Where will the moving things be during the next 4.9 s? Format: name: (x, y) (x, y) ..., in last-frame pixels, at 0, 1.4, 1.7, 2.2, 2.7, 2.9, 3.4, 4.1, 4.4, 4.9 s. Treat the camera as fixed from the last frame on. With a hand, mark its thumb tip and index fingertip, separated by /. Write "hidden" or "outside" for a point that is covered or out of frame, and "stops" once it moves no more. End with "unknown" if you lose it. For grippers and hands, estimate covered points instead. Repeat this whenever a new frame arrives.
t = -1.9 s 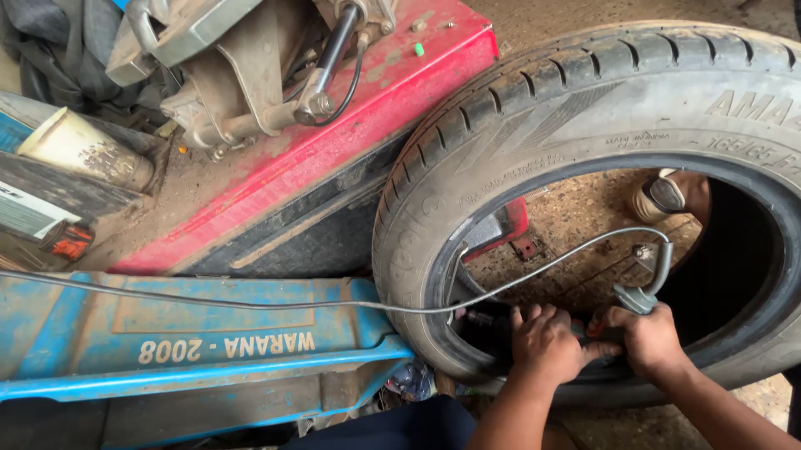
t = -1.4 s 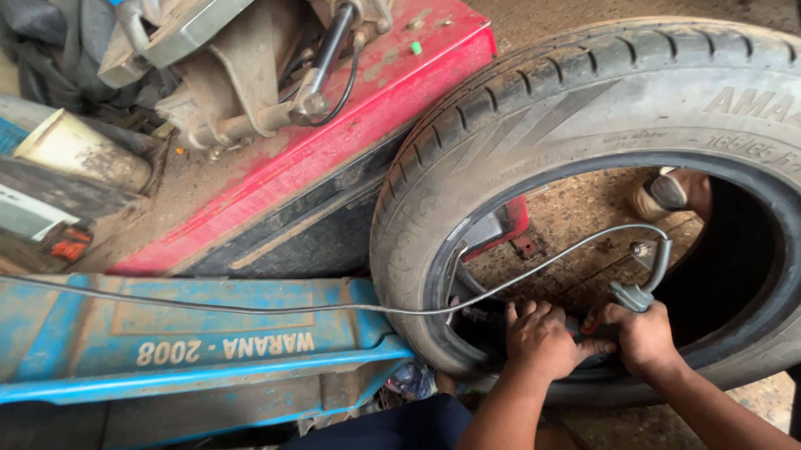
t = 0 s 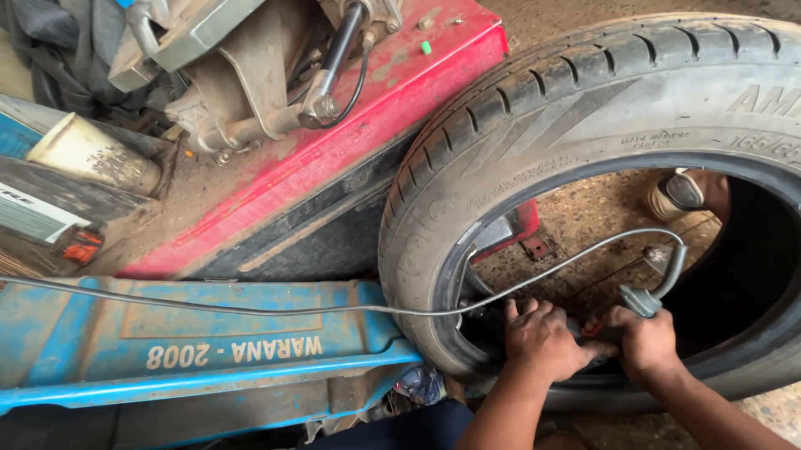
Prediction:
left hand: (617, 352)/(555, 315) (607, 352)/(548, 318) (605, 356)/(554, 308) (610, 356)/(554, 307) (609, 356)/(550, 303) (606, 348)/(549, 291) (602, 347)/(547, 296) (599, 347)/(548, 292) (604, 345)/(546, 299) (606, 336)/(548, 299)
right hand: (614, 315)/(607, 312) (603, 315)/(594, 317) (606, 323)/(596, 322) (612, 323)/(599, 324) (606, 324)/(601, 321) (603, 319)/(600, 318) (602, 315)/(600, 308) (596, 319)/(594, 318) (595, 316)/(592, 316) (601, 305)/(591, 309)

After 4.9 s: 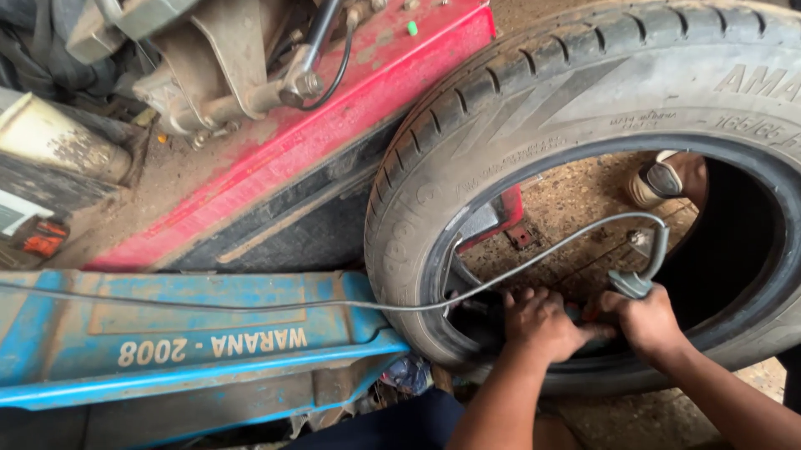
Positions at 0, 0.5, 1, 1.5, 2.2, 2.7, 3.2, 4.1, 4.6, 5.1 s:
left hand: (613, 332)/(554, 294) (623, 333)/(561, 293) (630, 337)/(565, 298) (618, 341)/(556, 301) (617, 345)/(556, 306) (619, 346)/(555, 306) (612, 348)/(548, 307) (607, 350)/(545, 308) (605, 346)/(545, 303) (609, 343)/(549, 305)
right hand: (608, 301)/(598, 305) (615, 298)/(610, 299) (618, 302)/(612, 305) (609, 308)/(603, 309) (607, 311)/(600, 314) (611, 312)/(601, 315) (604, 313)/(596, 314) stops

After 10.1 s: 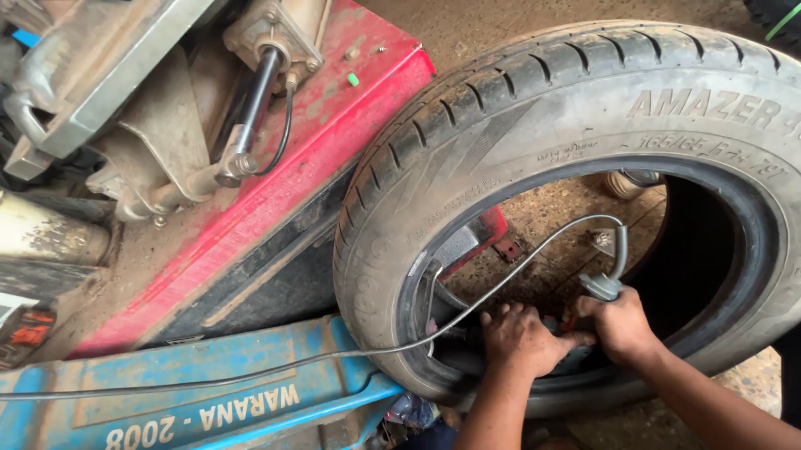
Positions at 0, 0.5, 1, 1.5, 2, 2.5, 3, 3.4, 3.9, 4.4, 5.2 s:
corded electric drill with orange trigger: (563, 328) (566, 330) (575, 329) (570, 329) (578, 328) (579, 331) (577, 330) (576, 327) (579, 328) (577, 333) (566, 332)
left hand: (594, 341)/(531, 313) (597, 345)/(533, 314) (603, 340)/(546, 319) (602, 343)/(538, 317) (608, 343)/(548, 315) (610, 343)/(548, 318) (609, 344)/(544, 316) (608, 342)/(542, 317) (608, 342)/(548, 315) (609, 345)/(549, 326) (596, 346)/(531, 319)

